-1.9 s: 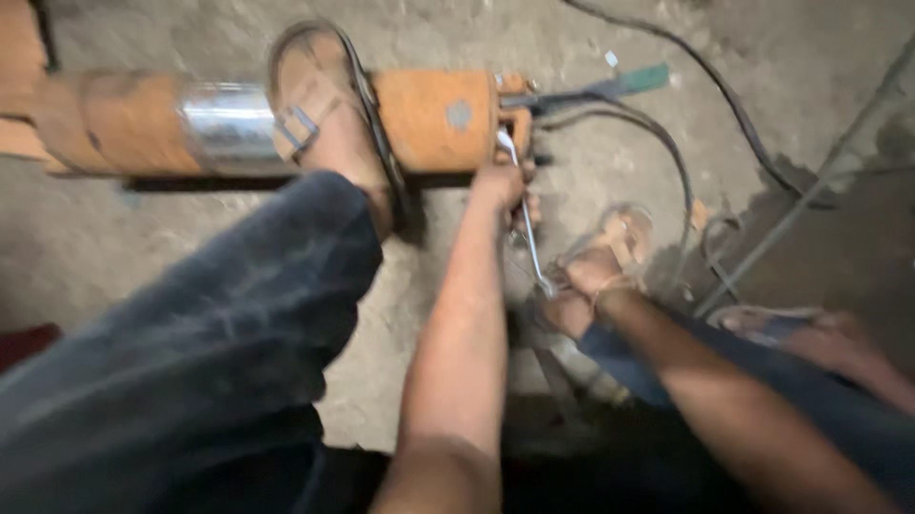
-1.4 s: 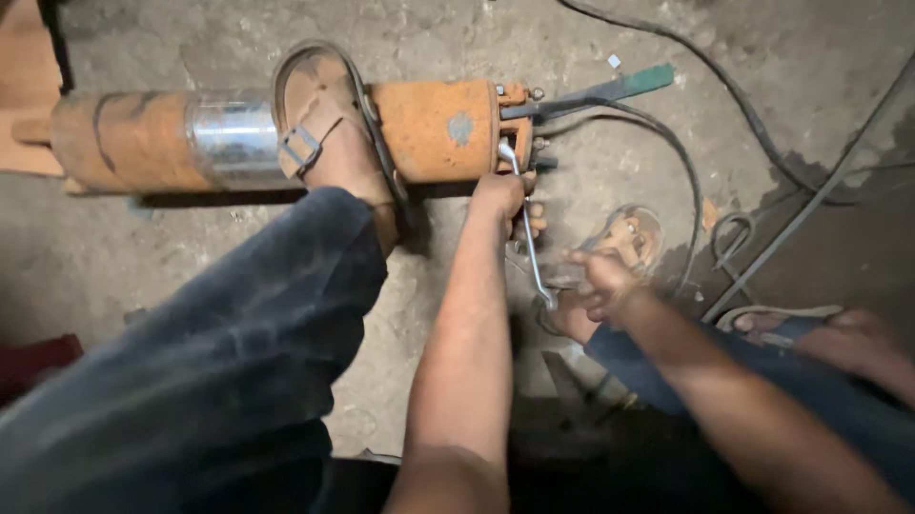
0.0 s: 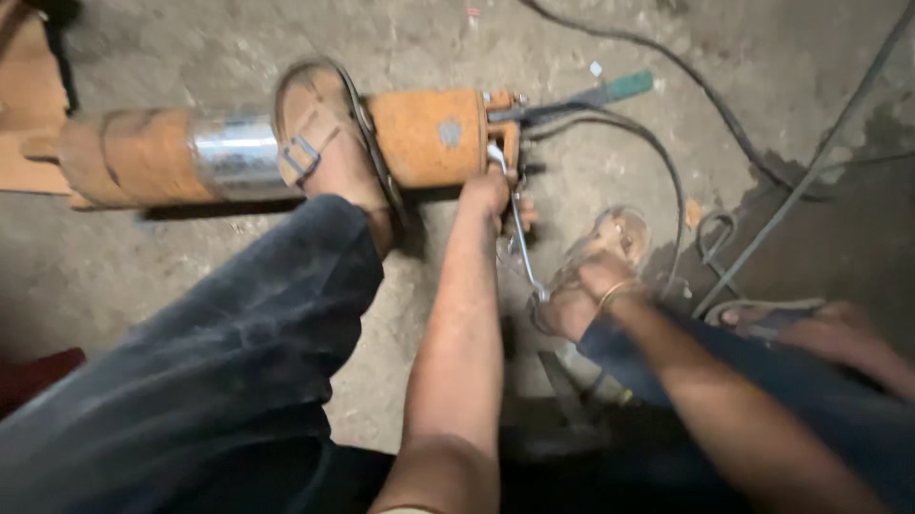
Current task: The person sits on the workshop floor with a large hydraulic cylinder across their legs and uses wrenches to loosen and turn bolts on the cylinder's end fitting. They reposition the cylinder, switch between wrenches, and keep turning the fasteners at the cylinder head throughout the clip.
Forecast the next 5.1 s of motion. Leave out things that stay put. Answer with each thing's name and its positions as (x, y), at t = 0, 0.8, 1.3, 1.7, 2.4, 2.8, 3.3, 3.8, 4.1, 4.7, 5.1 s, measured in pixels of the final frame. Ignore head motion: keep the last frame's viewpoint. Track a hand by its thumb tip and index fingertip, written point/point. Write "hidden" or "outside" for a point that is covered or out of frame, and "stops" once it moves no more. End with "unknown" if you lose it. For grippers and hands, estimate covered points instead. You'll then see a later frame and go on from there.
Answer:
orange and steel cylinder: (286, 150) (286, 150) (286, 150) (286, 150) (286, 150) (285, 118) (283, 118) (286, 119) (284, 116) (281, 122) (277, 121)
long offset ring wrench: (518, 226) (531, 204) (539, 182) (543, 187) (540, 174) (543, 169) (528, 177) (535, 179) (532, 187) (529, 184) (533, 178)
small sledge hammer: (566, 278) (585, 273) (578, 260) (554, 270) (519, 222) stops
left hand: (505, 161)/(520, 172) (513, 134)/(529, 147) (530, 123)/(548, 134) (535, 117)/(546, 126) (482, 110)/(478, 102) (475, 116)/(457, 41) (469, 111)/(459, 43) (488, 105)/(472, 44) (492, 27)/(456, 42) (483, 38)/(454, 50) (484, 34)/(457, 51)
right hand: (574, 231)/(564, 255) (594, 227)/(591, 251) (580, 232)/(575, 239) (564, 228)/(555, 254) (531, 173)/(536, 175) (534, 169)/(543, 169) (524, 177)/(534, 166) (518, 182)/(532, 172) (514, 202)/(519, 197) (535, 200)/(521, 229) (535, 197)/(526, 222)

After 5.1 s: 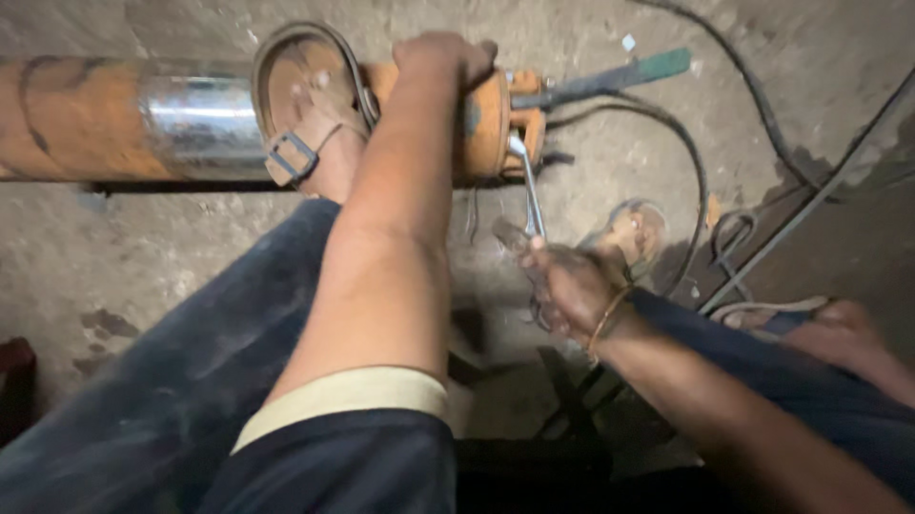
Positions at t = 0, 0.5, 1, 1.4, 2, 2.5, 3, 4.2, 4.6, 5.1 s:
long offset ring wrench: (536, 221) (556, 247) (533, 221) (542, 221) (559, 223) (570, 206) (557, 215) (564, 199) (564, 174) (581, 181)
small sledge hammer: (512, 236) (512, 236) (512, 236) (518, 237) (584, 294) (542, 297) (558, 301) (604, 300) (601, 276) (588, 254)
left hand: (488, 45)/(455, 56) (525, 133)/(504, 101) (553, 172)/(553, 184) (555, 175)/(556, 181) (565, 164)/(568, 172) (570, 163)/(577, 164) (568, 165)/(567, 177) (561, 153)/(570, 160) (559, 131)/(565, 138) (549, 131)/(563, 140)
right hand: (538, 243)/(526, 268) (540, 266)/(541, 274) (595, 224)/(591, 222) (509, 248)/(523, 238) (614, 283)/(575, 284) (603, 332)/(593, 293) (556, 353)/(547, 307) (594, 335)/(578, 315) (608, 311)/(620, 283) (589, 300)/(610, 242)

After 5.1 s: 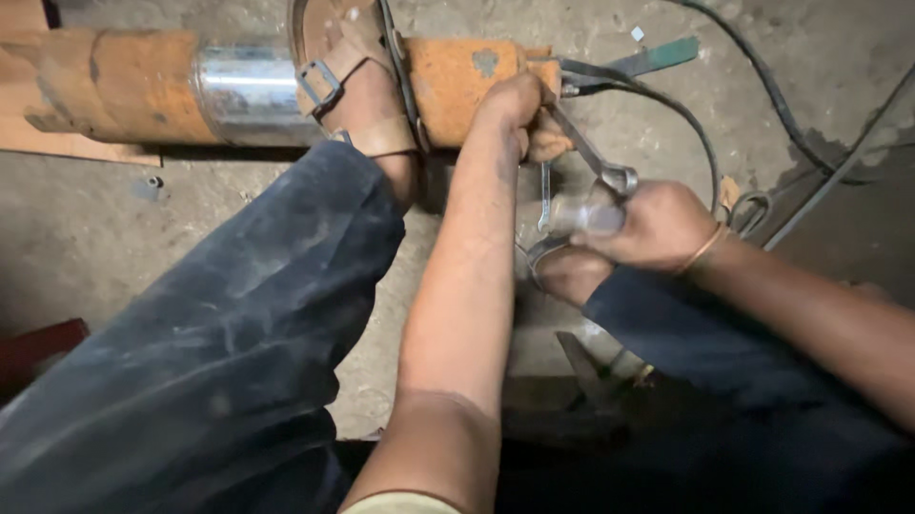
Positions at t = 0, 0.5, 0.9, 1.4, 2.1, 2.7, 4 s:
long offset ring wrench: (578, 140) (584, 159) (560, 164) (558, 164) (565, 116) (568, 119) (535, 34)
small sledge hammer: (589, 217) (597, 232) (595, 303) (622, 172) (620, 256) (601, 214) (641, 98)
left hand: (548, 94)/(561, 103) (572, 148)/(571, 121) (561, 125)/(554, 71) (558, 125)/(543, 81) (553, 103)/(535, 95) (551, 105)/(538, 91) (521, 56)/(503, 64)
right hand: (583, 235)/(601, 184) (611, 247)/(608, 207) (607, 298)/(594, 270) (621, 200)/(633, 149) (620, 260)/(607, 238) (606, 219)/(613, 191) (623, 137)/(655, 91)

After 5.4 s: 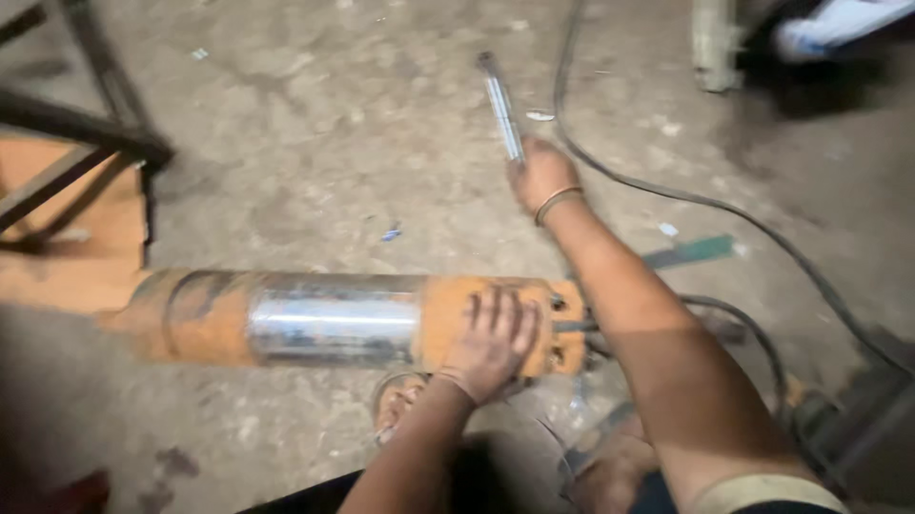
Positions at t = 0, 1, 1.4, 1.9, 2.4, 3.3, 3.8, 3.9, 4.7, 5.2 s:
orange and steel cylinder: (350, 323) (350, 349) (349, 359) (346, 333) (347, 331) (348, 303) (339, 304) (335, 307) (307, 309) (308, 289)
long offset ring wrench: (508, 126) (667, 413) (617, 406) (580, 396) (587, 393) (584, 377) (591, 365) (594, 364) (643, 302) (598, 262)
left hand: (518, 346)/(526, 300) (519, 361)/(530, 287) (518, 361)/(528, 271) (520, 352)/(526, 257) (520, 351)/(527, 261) (524, 329)/(526, 248) (532, 330)/(527, 240) (532, 331)/(526, 240) (545, 330)/(548, 244) (568, 255)/(577, 225)
right hand: (505, 165)/(523, 145) (648, 440)/(620, 389) (630, 459)/(638, 391) (574, 431)/(585, 387) (587, 436)/(592, 389) (567, 402)/(570, 414) (586, 388)/(587, 380) (591, 389)/(595, 375) (625, 316)/(633, 312) (609, 288)/(616, 277)

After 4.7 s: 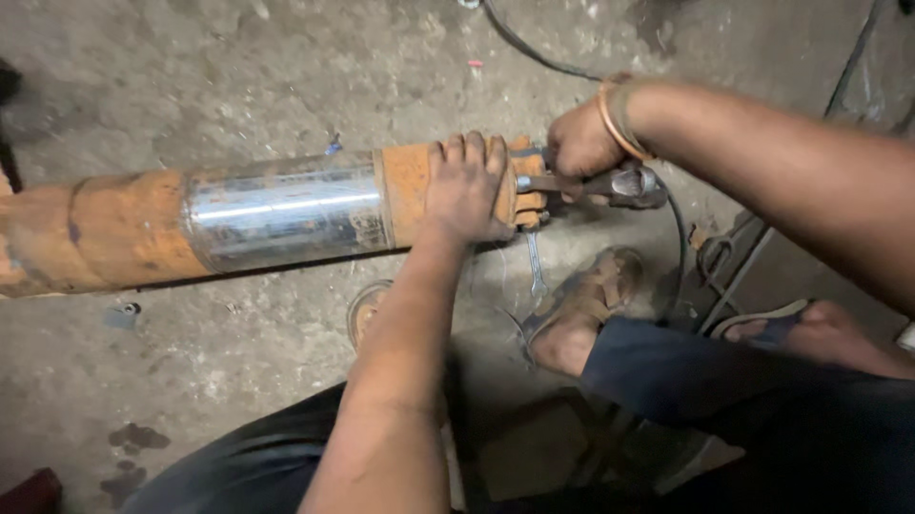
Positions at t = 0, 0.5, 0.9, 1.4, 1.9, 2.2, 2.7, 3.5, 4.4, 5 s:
orange and steel cylinder: (289, 214) (308, 190) (305, 199) (285, 208) (296, 207) (295, 194) (290, 152) (281, 139) (287, 153) (282, 137)
long offset ring wrench: (586, 184) (536, 159) (544, 174) (568, 185) (563, 209) (587, 143) (589, 241) (579, 142) (598, 201) (560, 177)
left hand: (501, 228)/(494, 142) (510, 155)/(516, 123) (494, 197)/(495, 138) (495, 225)/(503, 141) (494, 225)/(502, 139) (496, 214)/(491, 100) (500, 161)/(467, 73) (480, 163)/(465, 74) (497, 168)/(496, 82) (496, 163)/(495, 69)
right hand: (574, 198)/(579, 194) (550, 182)/(553, 172) (551, 190)/(551, 179) (567, 193)/(572, 199) (567, 225)/(553, 220) (576, 160)/(588, 164) (594, 259)/(582, 212) (573, 165)/(565, 169) (635, 129)/outside (527, 227)/(558, 142)

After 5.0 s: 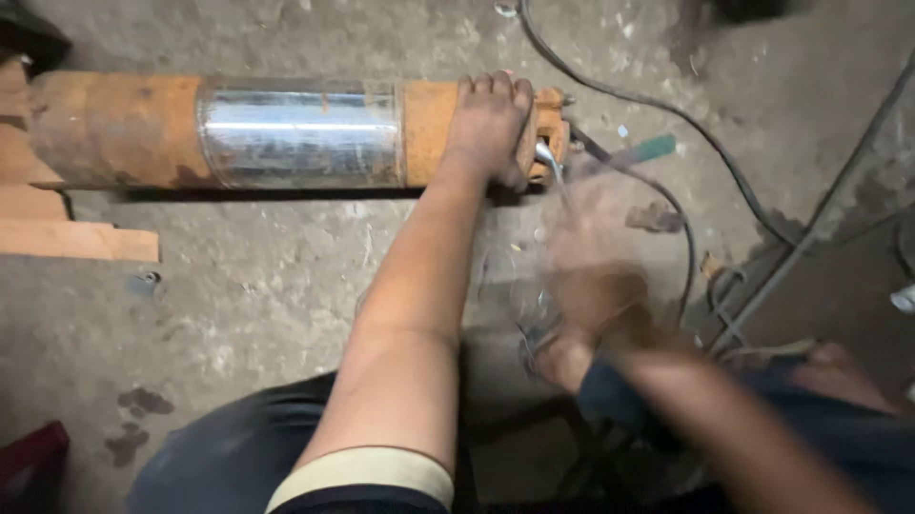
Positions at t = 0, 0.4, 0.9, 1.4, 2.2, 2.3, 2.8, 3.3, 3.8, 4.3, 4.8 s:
orange and steel cylinder: (300, 133) (297, 122) (301, 119) (302, 124) (305, 152) (305, 151) (299, 125) (299, 109) (298, 116) (299, 130) (299, 133)
long offset ring wrench: (566, 207) (564, 209) (541, 216) (558, 224) (599, 180) (606, 167) (552, 218) (546, 203) (603, 179) (626, 152) (532, 229)
left hand: (509, 178)/(517, 85) (515, 172)/(514, 79) (511, 169)/(517, 68) (512, 176)/(516, 72) (510, 198)/(526, 116) (510, 197)/(525, 113) (514, 173)/(517, 91) (515, 162)/(509, 76) (515, 171)/(513, 72) (508, 181)/(517, 81) (511, 172)/(515, 85)
right hand: (529, 251)/(569, 171) (587, 228)/(647, 164) (529, 224)/(542, 222) (545, 230)/(553, 219) (576, 196)/(605, 207) (580, 186)/(611, 190) (539, 254)/(559, 226) (533, 212)/(540, 194) (584, 191)/(594, 199) (597, 171)/(591, 179) (520, 234)/(530, 241)

